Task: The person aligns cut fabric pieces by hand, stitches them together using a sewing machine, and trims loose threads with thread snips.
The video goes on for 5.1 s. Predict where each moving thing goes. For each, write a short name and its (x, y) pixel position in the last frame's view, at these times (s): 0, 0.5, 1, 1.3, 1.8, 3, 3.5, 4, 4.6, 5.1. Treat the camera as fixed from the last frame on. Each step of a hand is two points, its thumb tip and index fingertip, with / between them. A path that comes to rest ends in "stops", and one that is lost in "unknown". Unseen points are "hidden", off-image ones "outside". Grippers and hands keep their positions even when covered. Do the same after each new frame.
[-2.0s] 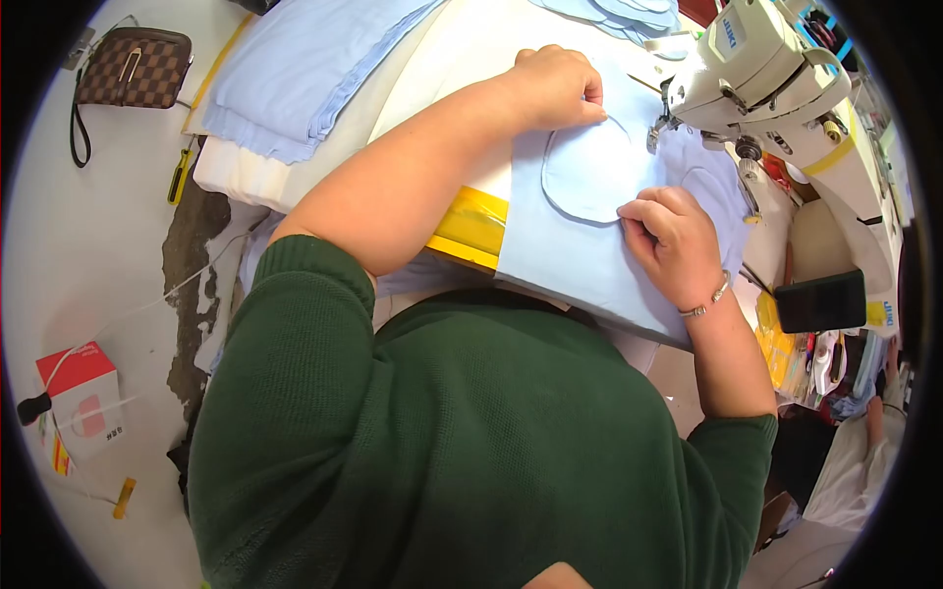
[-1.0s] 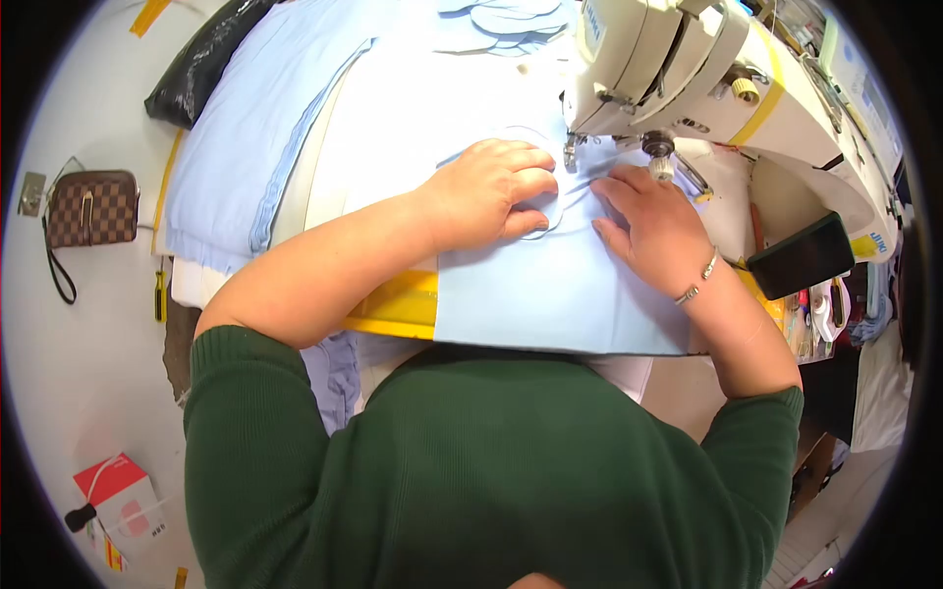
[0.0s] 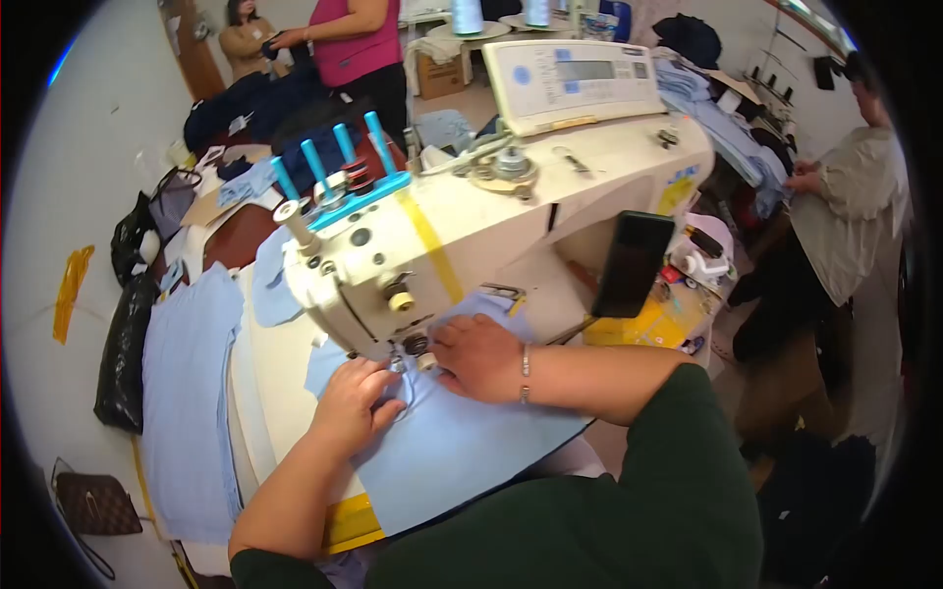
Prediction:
large light blue fabric panel: (442, 427) (454, 423) (426, 429) (423, 427) (422, 432) (427, 409) (416, 420) (409, 439) stops
oval light blue fabric patch: (392, 389) (392, 383) (368, 369) (363, 372) (361, 371) (368, 386) (368, 386) (368, 386) (373, 381) (367, 372)
left hand: (401, 407)/(395, 379) (400, 408)/(395, 380) (393, 415)/(400, 401) (390, 418)/(398, 404) (389, 415)/(397, 400) (293, 237)/(300, 232) (267, 328)/(269, 316) (335, 388)/(344, 380) (372, 402)/(373, 394) (389, 415)/(390, 403)
right hand: (447, 379)/(438, 355) (445, 380)/(436, 360) (453, 395)/(435, 377) (456, 394)/(435, 375) (455, 388)/(431, 370) (533, 425)/(522, 404) (524, 425)/(508, 408) (434, 401)/(415, 395) (435, 431)/(413, 423) (454, 432)/(427, 419)

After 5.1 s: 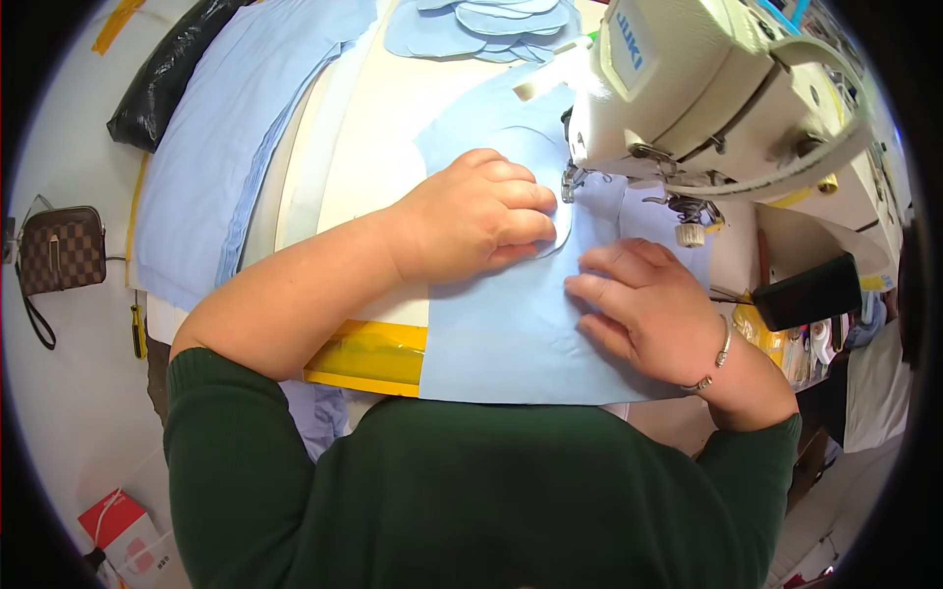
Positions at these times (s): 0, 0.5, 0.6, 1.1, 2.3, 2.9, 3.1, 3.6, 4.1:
large light blue fabric panel: (538, 287) (534, 286) (536, 287) (542, 276) (568, 277) (568, 274) (576, 254) (571, 238) (568, 234)
oval light blue fabric patch: (528, 177) (525, 173) (525, 171) (521, 152) (509, 142) (514, 139) (503, 139) (497, 148) (495, 153)
left hand: (525, 249)/(540, 236) (526, 246)/(544, 234) (527, 244)/(545, 231) (519, 227)/(538, 221) (521, 215)/(547, 210) (517, 216)/(545, 213) (515, 221)/(546, 215) (521, 222)/(549, 211) (519, 232)/(541, 224)
right hand: (595, 323)/(580, 289) (599, 310)/(586, 272) (600, 309)/(585, 270) (606, 302)/(592, 263) (685, 233)/(685, 204) (652, 338)/(641, 315) (687, 299)/(677, 290) (664, 297)/(654, 269) (630, 292)/(606, 265)

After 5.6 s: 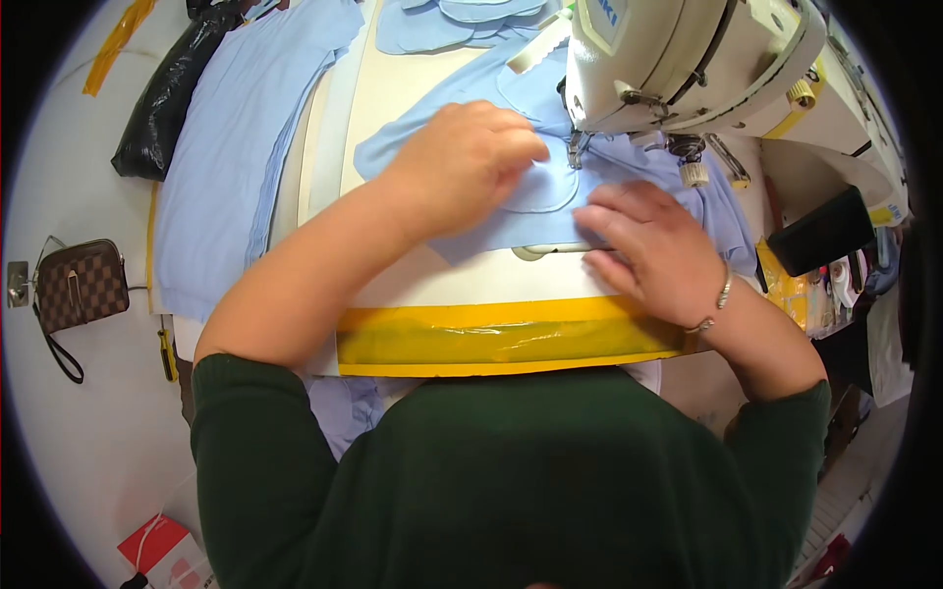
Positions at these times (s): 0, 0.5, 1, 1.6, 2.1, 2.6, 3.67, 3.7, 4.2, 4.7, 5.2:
large light blue fabric panel: (553, 169) (563, 168) (556, 155) (524, 134) (502, 124) (492, 128) (461, 223) (461, 223) (469, 237) (488, 255) (488, 263)
oval light blue fabric patch: (539, 183) (556, 189) (560, 183) (553, 176) (554, 176) hidden (526, 187) (526, 187) (526, 187) (542, 195) (542, 180)
left hand: (513, 160)/(526, 150) (517, 203)/(546, 200) (525, 193)/(543, 191) (521, 187)/(549, 178) (519, 197)/(547, 182) (529, 201)/(540, 193) (418, 178)/(425, 143) (409, 181)/(418, 145) (464, 198)/(473, 170) (534, 228)/(547, 197) (511, 244)/(550, 226)
right hand: (606, 254)/(595, 218) (598, 265)/(582, 231) (606, 254)/(588, 219) (633, 230)/(621, 191) (623, 198)/(609, 162) (619, 203)/(603, 176) (572, 332)/(544, 305) (574, 336)/(546, 310) (568, 339)/(541, 311) (570, 333)/(550, 309) (581, 326)/(564, 298)

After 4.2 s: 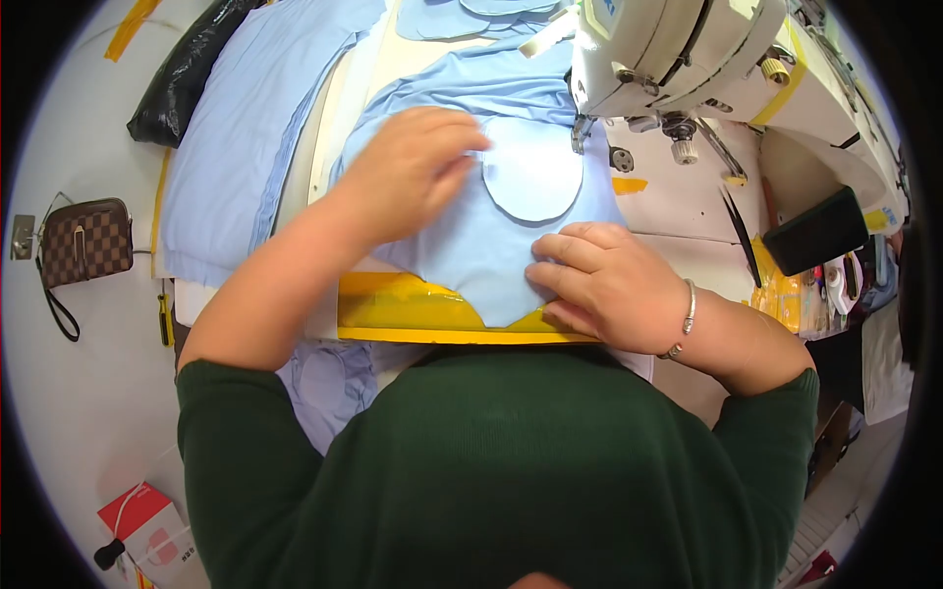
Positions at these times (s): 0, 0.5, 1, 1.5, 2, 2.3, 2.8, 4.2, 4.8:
large light blue fabric panel: (474, 206) (492, 225) (491, 233) (489, 229) (495, 223) (505, 214) (515, 210) (509, 211) (516, 226)
oval light blue fabric patch: (532, 169) (545, 175) (546, 161) (543, 149) (541, 139) (543, 130) (539, 128) (539, 122) (532, 116)
left hand: (472, 171)/(482, 145) (536, 204)/(550, 175) (513, 218)/(552, 202) (527, 204)/(548, 190) (538, 187)/(554, 173) (531, 183)/(550, 178) (539, 175)/(558, 166) (533, 173)/(549, 168) (535, 181)/(553, 171)
right hand: (564, 311)/(539, 280) (566, 305)/(548, 279) (578, 300)/(562, 271) (579, 276)/(564, 243) (590, 252)/(578, 221) (576, 278)/(560, 259) (600, 252)/(588, 233) (613, 230)/(598, 218) (615, 224)/(600, 208)

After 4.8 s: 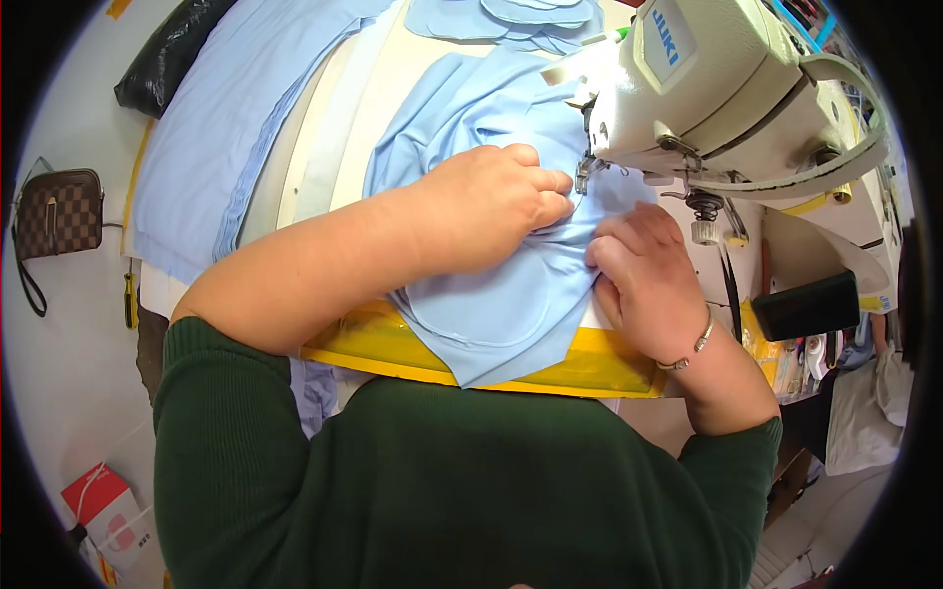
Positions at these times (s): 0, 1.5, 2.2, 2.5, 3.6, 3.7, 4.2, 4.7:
large light blue fabric panel: (501, 265) (521, 275) (545, 277) (544, 275) (589, 265) (580, 267) (571, 266) (550, 261)
oval light blue fabric patch: (538, 144) (536, 150) (543, 161) (542, 159) (561, 189) (550, 193) (544, 189) (535, 200)
left hand: (529, 219)/(551, 210) (532, 239)/(541, 235) (517, 254)/(519, 247) (522, 262)/(526, 249) (536, 298)/(547, 263) (537, 294)/(546, 259) (543, 274)/(545, 253) (511, 262)/(520, 259)
right hand: (607, 277)/(595, 260) (590, 304)/(591, 289) (585, 313)/(587, 274) (587, 303)/(585, 251) (896, 241)/(885, 247) (899, 249)/(885, 244) (898, 261)/(889, 246) (898, 266)/(890, 254)

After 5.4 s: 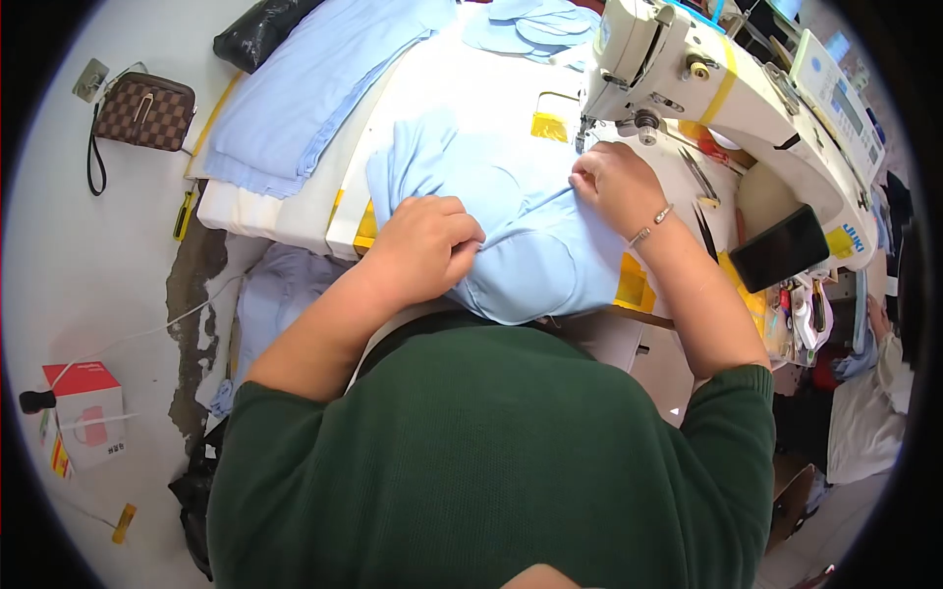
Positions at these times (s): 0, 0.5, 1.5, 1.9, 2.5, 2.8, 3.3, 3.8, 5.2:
large light blue fabric panel: (508, 228) (499, 235) (468, 224) (515, 235) (481, 224) (465, 216) (447, 210) stops
oval light blue fabric patch: (483, 194) (481, 203) (495, 198) (513, 217) (497, 212) (500, 213) (505, 213) stops
metal thread snips: (698, 177) (698, 177) (698, 177) (698, 177) (689, 156) (623, 237) (572, 253) (514, 271) (511, 273)
left hand: (467, 245)/(473, 242) (472, 156)/(468, 138) (493, 295)/(503, 287) (485, 216)/(489, 220) (464, 222)/(474, 216) (471, 222)/(483, 206) (482, 233)/(492, 237) (484, 233)/(495, 235) (483, 243)/(497, 229)
right hand: (574, 180)/(585, 175) (570, 199)/(586, 198) (542, 237)/(527, 215) (610, 243)/(610, 225) (700, 171)/(697, 158) (630, 208)/(596, 224) unknown

